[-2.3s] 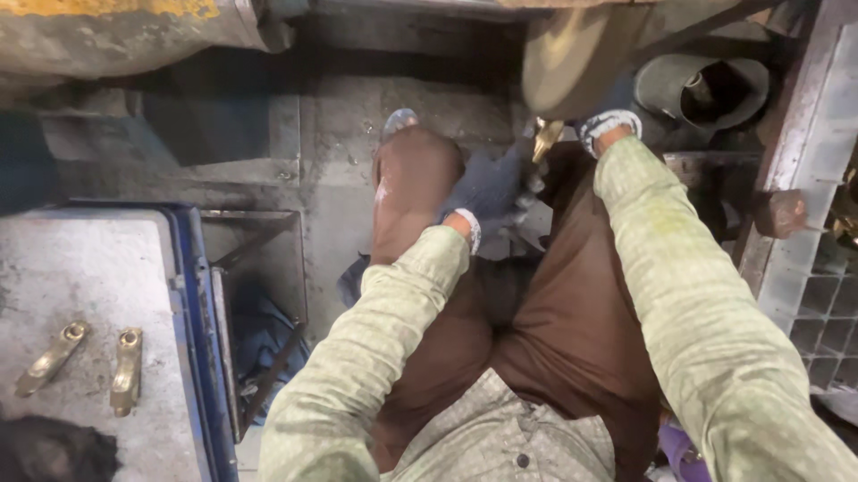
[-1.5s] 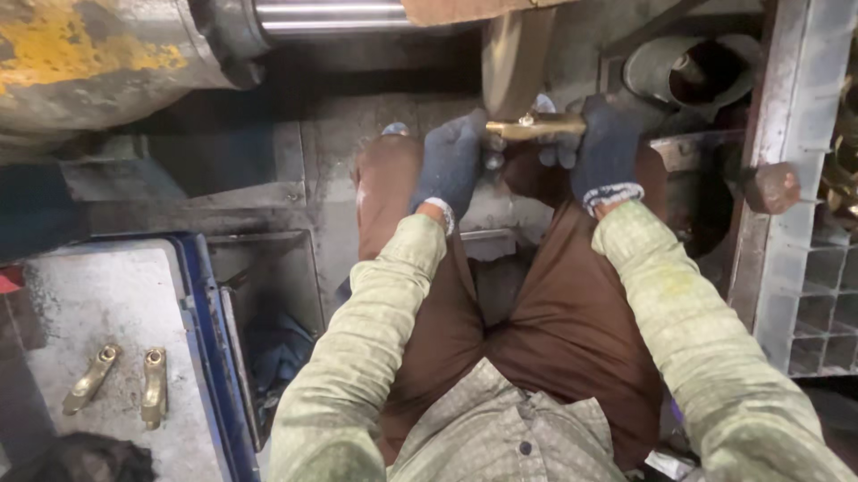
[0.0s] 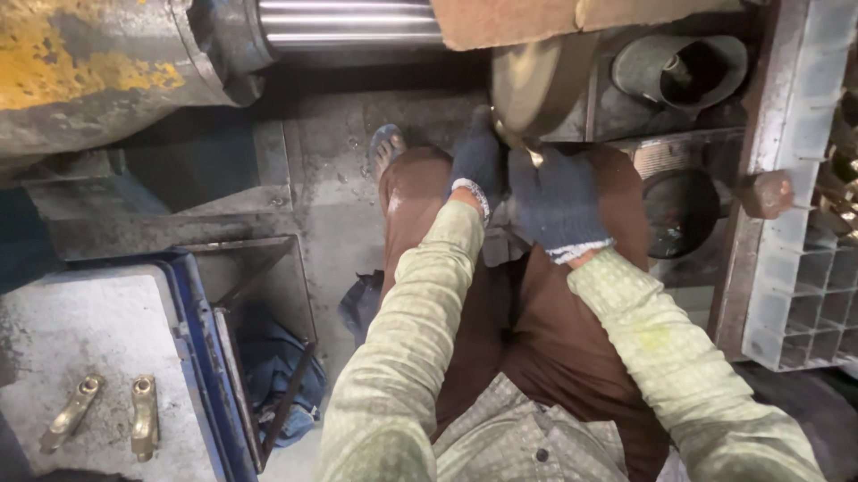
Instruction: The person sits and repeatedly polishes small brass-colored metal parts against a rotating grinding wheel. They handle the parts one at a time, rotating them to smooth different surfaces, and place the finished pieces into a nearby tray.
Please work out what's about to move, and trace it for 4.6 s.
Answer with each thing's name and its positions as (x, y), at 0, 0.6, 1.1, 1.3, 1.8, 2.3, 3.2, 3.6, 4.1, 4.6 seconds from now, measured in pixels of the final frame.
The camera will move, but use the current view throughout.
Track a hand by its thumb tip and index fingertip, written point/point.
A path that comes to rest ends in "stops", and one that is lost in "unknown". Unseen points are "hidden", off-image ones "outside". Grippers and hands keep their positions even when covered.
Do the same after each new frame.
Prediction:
brass faucet spout: (516, 138) (524, 170) (531, 265) (534, 254) (543, 256) (524, 151) (521, 172) (517, 148) (515, 147) (526, 222)
left hand: (484, 110)/(508, 118) (520, 171)/(510, 150) (514, 205)/(544, 180) (517, 200)/(549, 168) (524, 198)/(554, 167) (521, 142)/(518, 140) (518, 164)/(509, 148) (508, 141)/(502, 122) (483, 103)/(505, 110) (464, 200)/(470, 180)
right hand: (521, 175)/(520, 146) (519, 215)/(532, 214) (506, 319)/(523, 306) (508, 320)/(513, 301) (511, 321)/(533, 303) (520, 183)/(530, 181) (539, 217)/(533, 225) (526, 206)/(524, 181) (506, 190)/(504, 168) (562, 250)/(576, 223)

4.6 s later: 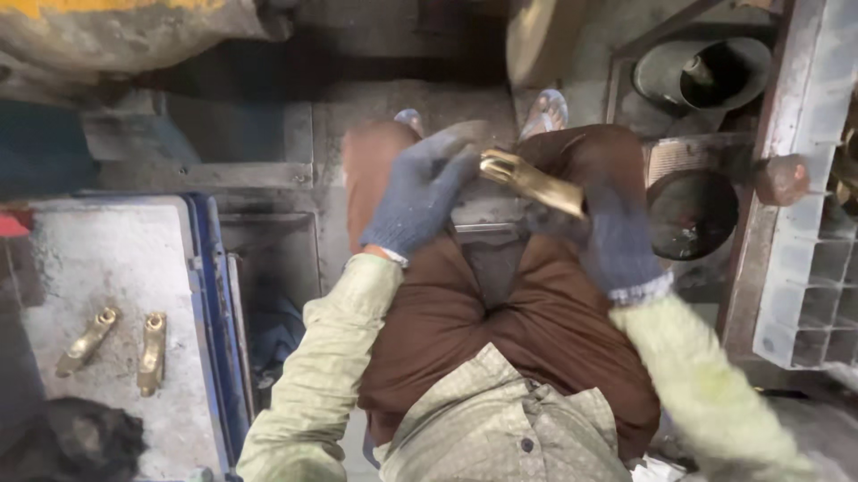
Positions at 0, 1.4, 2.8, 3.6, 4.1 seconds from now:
brass faucet spout: (532, 183) (495, 95) (528, 113) (540, 157) (517, 94)
left hand: (472, 153)/(479, 138) (447, 76)/(455, 92) (514, 98)/(509, 86) (472, 139)/(483, 140) (470, 63)/(479, 90)
right hand: (567, 218)/(582, 189) (546, 97)/(531, 98) (538, 111)/(525, 123) (595, 161)/(587, 153) (535, 90)/(552, 66)

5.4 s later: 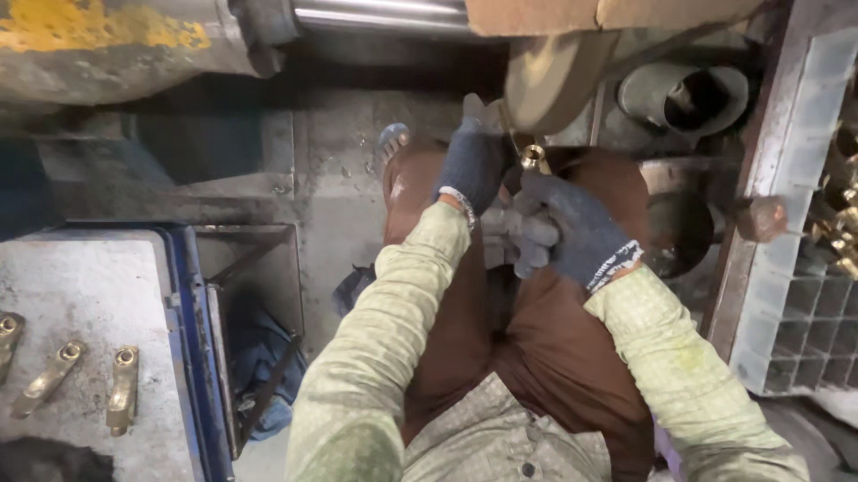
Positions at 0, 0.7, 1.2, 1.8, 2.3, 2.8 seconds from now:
brass faucet spout: (524, 147) (524, 134) (525, 239) (525, 179) (523, 145) (539, 171)
left hand: (510, 144)/(507, 137) (522, 122)/(504, 97) (468, 164)/(514, 173) (529, 171)/(521, 153) (493, 149)/(487, 132) (497, 100)/(536, 120)
right hand: (523, 215)/(520, 215) (526, 158)/(519, 185) (520, 307)/(514, 328) (520, 255)/(512, 272) (519, 201)/(510, 193) (552, 237)/(537, 213)

